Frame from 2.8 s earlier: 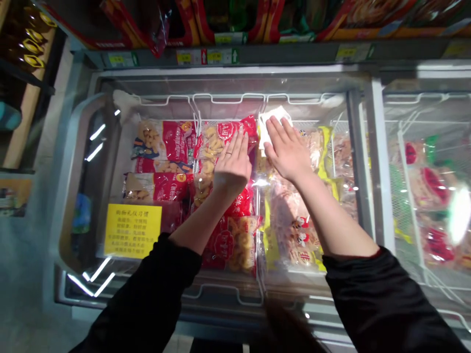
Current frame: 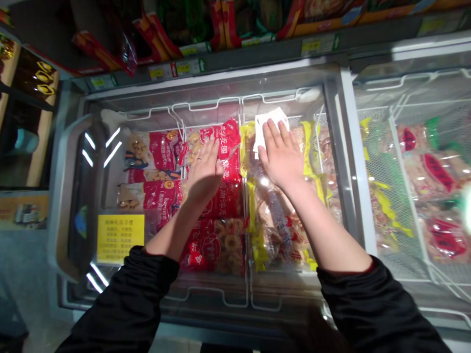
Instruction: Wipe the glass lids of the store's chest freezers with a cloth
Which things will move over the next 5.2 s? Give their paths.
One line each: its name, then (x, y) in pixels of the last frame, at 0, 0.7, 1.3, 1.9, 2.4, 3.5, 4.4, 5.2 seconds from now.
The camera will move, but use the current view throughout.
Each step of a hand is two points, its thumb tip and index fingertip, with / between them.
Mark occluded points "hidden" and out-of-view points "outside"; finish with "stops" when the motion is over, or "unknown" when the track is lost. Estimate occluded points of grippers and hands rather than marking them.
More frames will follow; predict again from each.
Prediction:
white wiping cloth: (270, 129) (268, 132) (265, 132) (275, 133) (291, 124) (289, 116) (309, 128) (280, 116)
left hand: (215, 164)/(219, 138) (215, 165)/(220, 137) (215, 165)/(220, 137) (216, 163)/(219, 138) (217, 162)/(219, 138) (258, 155)/(262, 129) stops
right hand: (260, 145)/(262, 119) (257, 150)/(260, 125) (253, 149)/(258, 125) (265, 148)/(270, 127) (276, 142)/(282, 120) (280, 132)/(280, 106) (297, 146)/(301, 118) (270, 133)/(268, 107)

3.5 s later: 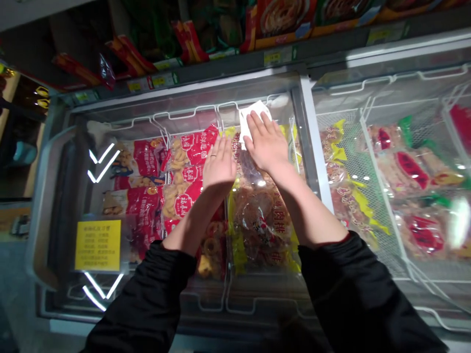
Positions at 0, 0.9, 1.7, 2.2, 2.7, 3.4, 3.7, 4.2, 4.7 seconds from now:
white wiping cloth: (254, 122) (271, 132) (246, 121) (252, 132) (262, 131) (261, 129) (284, 114) (276, 111) (262, 126)
right hand: (246, 136)/(246, 113) (262, 149)/(264, 123) (237, 138)/(235, 113) (245, 150)/(244, 126) (254, 149)/(256, 126) (254, 147)/(254, 125) (272, 129)/(274, 107) (265, 127)/(266, 105) (254, 143)/(254, 122)

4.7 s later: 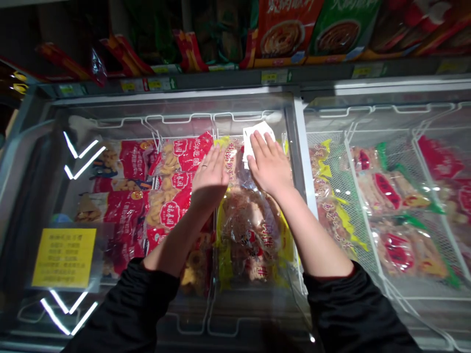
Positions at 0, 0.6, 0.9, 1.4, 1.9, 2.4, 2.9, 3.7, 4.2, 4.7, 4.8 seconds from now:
white wiping cloth: (258, 140) (265, 142) (288, 130) (283, 120) (278, 114) (260, 115) (250, 124) (250, 114) (244, 117) (250, 126) (241, 121)
left hand: (220, 171)/(225, 146) (221, 171)/(225, 148) (221, 170)/(225, 147) (219, 171)/(225, 144) (219, 147)/(222, 129) (216, 147)/(221, 128) stops
right hand: (248, 156)/(249, 135) (256, 157)/(256, 137) (276, 145)/(281, 125) (272, 133)/(278, 115) (266, 125)/(273, 107) (250, 128)/(254, 110) (240, 138)/(245, 115) (241, 128)/(243, 105) (235, 132)/(237, 109) (239, 141)/(245, 120) (231, 135)/(235, 114)

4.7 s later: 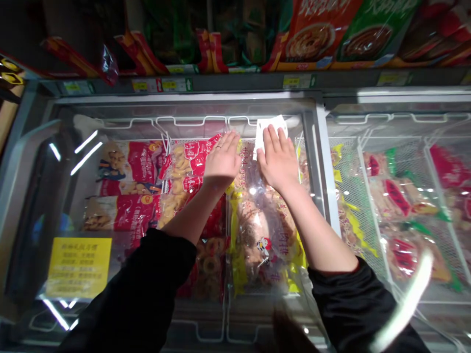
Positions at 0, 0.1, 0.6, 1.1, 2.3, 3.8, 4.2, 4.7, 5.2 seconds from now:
white wiping cloth: (270, 133) (261, 128) (258, 134) (269, 133) (260, 132) (229, 125) (244, 132) (241, 118) (232, 116)
left hand: (232, 154)/(241, 133) (232, 154)/(241, 134) (225, 153)/(240, 136) (198, 166)/(213, 144) (203, 166)/(213, 144) stops
right hand: (259, 148)/(264, 126) (251, 142)/(254, 119) (247, 148)/(252, 126) (256, 146)/(263, 124) (248, 144)/(255, 122) (218, 140)/(222, 117) (232, 147)/(239, 124) (229, 133)/(236, 110) (221, 129)/(224, 108)

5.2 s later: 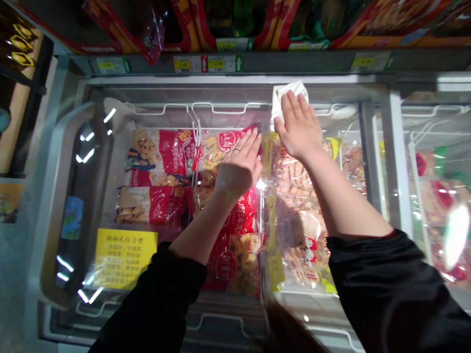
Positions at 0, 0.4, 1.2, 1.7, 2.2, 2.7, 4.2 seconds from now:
white wiping cloth: (289, 102) (287, 121) (284, 106) (273, 112) (281, 117) (290, 112) (250, 110)
left hand: (252, 158)/(264, 135) (252, 159)/(266, 134) (252, 158)/(264, 133) (252, 158)/(261, 130) (252, 158)/(256, 128) (250, 157)/(253, 132) (209, 157)/(216, 136)
right hand: (276, 117)/(277, 93) (274, 139)/(276, 112) (273, 123)/(273, 99) (260, 129)/(261, 103) (267, 133)/(272, 109) (275, 130)/(281, 105) (242, 128)/(244, 107)

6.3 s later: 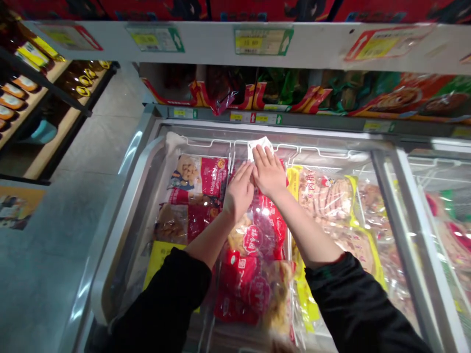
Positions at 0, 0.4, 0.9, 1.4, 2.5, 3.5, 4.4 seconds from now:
white wiping cloth: (260, 151) (268, 153) (259, 148) (247, 142) (239, 138) (226, 150) (219, 144)
left hand: (244, 182)/(255, 163) (208, 183)/(216, 166) (209, 184)/(216, 166) (207, 183)/(215, 167) (207, 183)/(216, 166) (204, 184)/(214, 166) (183, 183)/(197, 167)
right hand: (254, 165)/(254, 148) (258, 163)/(264, 148) (250, 159)/(256, 142) (239, 153)/(242, 137) (231, 150)/(234, 134) (219, 163)/(221, 147) (211, 156)/(216, 141)

